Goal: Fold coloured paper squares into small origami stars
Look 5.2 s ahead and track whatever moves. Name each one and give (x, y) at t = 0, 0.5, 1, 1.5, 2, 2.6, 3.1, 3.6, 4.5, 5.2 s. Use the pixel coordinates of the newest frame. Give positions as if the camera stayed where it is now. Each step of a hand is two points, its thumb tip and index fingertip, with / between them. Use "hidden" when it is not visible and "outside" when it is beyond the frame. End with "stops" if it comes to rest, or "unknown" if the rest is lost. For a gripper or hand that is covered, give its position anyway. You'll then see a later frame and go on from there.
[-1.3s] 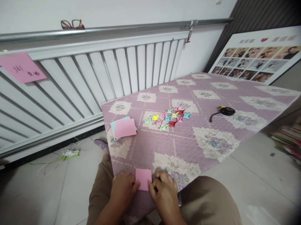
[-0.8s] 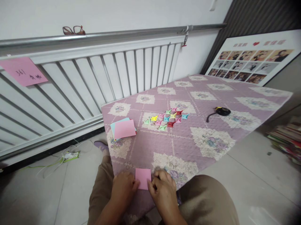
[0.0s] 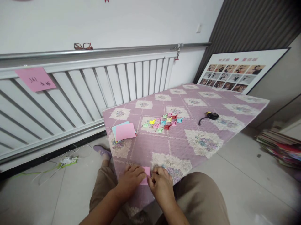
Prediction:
left hand: (142, 179)/(146, 177) (142, 180)/(146, 178) (141, 180)/(147, 178) (142, 179)/(145, 178) (141, 183)/(145, 178) (138, 184)/(144, 175) (138, 186)/(141, 179) (130, 189)/(135, 184) (139, 196)/(144, 185) (129, 197)/(138, 187)
right hand: (150, 176)/(152, 181) (152, 178)/(151, 181) (150, 185)/(144, 180) (146, 193)/(143, 183) (146, 196)/(145, 184) (148, 193)/(145, 177) (141, 195)/(140, 173) (142, 196)/(140, 173) (147, 206)/(142, 183) (149, 178)/(149, 176)

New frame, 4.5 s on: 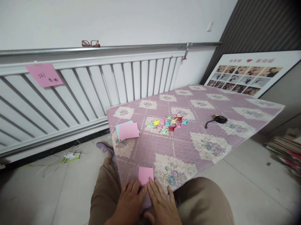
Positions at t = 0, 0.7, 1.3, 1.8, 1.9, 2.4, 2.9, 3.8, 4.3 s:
pink origami paper sheet: (146, 175) (145, 176) (148, 180) (145, 182) (144, 181) (144, 179) stops
left hand: (141, 198)/(146, 186) (131, 197)/(140, 188) (139, 189)/(144, 190) (131, 190)/(137, 191) (130, 190)/(136, 190) (131, 188)/(132, 190) (133, 184)/(131, 187) (133, 183)/(130, 185) (133, 182)/(131, 185)
right hand: (149, 208)/(145, 184) (152, 180)/(151, 178) (158, 193)/(148, 185) (150, 196)/(141, 186) (149, 193)/(142, 188) (148, 188)/(148, 191) (148, 185)/(150, 191) (147, 184)/(150, 188) (148, 183)/(150, 188)

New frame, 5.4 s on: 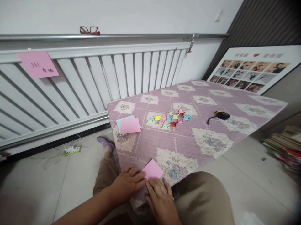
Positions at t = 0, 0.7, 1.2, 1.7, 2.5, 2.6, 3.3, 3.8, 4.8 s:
pink origami paper sheet: (152, 171) (150, 174) (146, 172) (150, 169) (151, 173) (151, 173) (149, 175) (150, 172) (150, 170)
left hand: (141, 187)/(146, 181) (126, 186)/(138, 181) (127, 187)/(136, 181) (138, 176)/(139, 178) (151, 193)/(151, 178) (151, 190)/(151, 178) (145, 190)/(147, 185) (142, 179)/(145, 179) (141, 171)/(138, 175)
right hand: (149, 190)/(146, 182) (154, 193)/(152, 186) (146, 183)/(143, 178) (148, 180)/(146, 180) (155, 172)/(157, 171) (158, 172)/(156, 171) (155, 185)/(150, 178) (155, 182)/(153, 180) (153, 174)/(155, 178)

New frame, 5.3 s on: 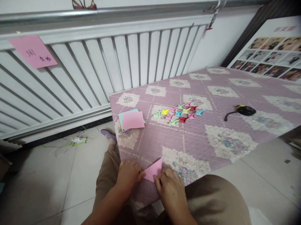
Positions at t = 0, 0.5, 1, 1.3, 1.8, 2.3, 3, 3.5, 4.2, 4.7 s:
left hand: (143, 171)/(139, 173) (144, 171)/(139, 172) (147, 180)/(154, 178) (147, 181)/(153, 177) (136, 182)/(146, 179) (135, 183)/(140, 178) (141, 178)/(141, 177) (143, 180)/(143, 180) (144, 179)/(145, 181) (145, 177)/(144, 181)
right hand: (157, 175)/(159, 180) (157, 175)/(159, 181) (158, 175)/(160, 180) (157, 189)/(153, 177) (158, 199)/(153, 183) (160, 197)/(159, 186) (157, 180)/(156, 179) (157, 182)/(157, 180) (162, 184)/(161, 185) (161, 180)/(162, 185)

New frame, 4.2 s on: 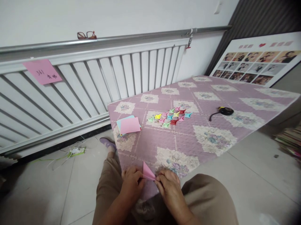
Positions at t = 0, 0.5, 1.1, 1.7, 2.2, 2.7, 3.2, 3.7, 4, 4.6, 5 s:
pink origami paper sheet: (148, 173) (147, 173) (147, 174) (147, 175) (149, 178) (148, 179) (148, 179) (149, 182) (148, 182) (146, 183) (144, 186)
left hand: (141, 177)/(143, 179) (143, 175)/(142, 179) (142, 175)/(141, 181) (143, 175)/(141, 181) (144, 177)/(150, 169) (147, 171)/(147, 173) (144, 171)/(146, 170) (144, 177)/(148, 174) (147, 179)/(147, 167) (145, 178)/(147, 179) (145, 180)/(147, 182)
right hand: (157, 180)/(156, 181) (156, 176)/(158, 180) (155, 174)/(158, 180) (155, 175)/(158, 180) (154, 174)/(158, 179) (154, 174)/(159, 180) (154, 175)/(158, 179) (153, 176)/(154, 176) (151, 177)/(153, 184) (151, 181)/(151, 188) (149, 186)/(145, 184)

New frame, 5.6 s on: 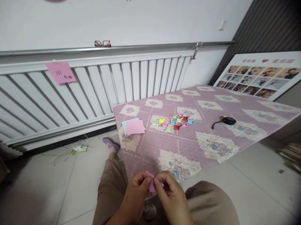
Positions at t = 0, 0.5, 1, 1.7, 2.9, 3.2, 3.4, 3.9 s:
pink origami paper sheet: (152, 182) (152, 183) (151, 186) (153, 185) (151, 179) (153, 177) (152, 178) (150, 176)
left hand: (153, 177)/(154, 179) (152, 176)/(151, 174) (150, 176)/(149, 177) (147, 175)/(146, 177) (157, 187)/(156, 186) (157, 185)/(156, 185) (157, 187)/(157, 185) (154, 184)/(157, 183)
right hand: (156, 179)/(156, 186) (156, 179)/(158, 186) (155, 179)/(156, 188) (160, 179)/(161, 188) (161, 174)/(160, 180) (158, 178)/(160, 189) (160, 176)/(162, 187) (156, 180)/(153, 176)

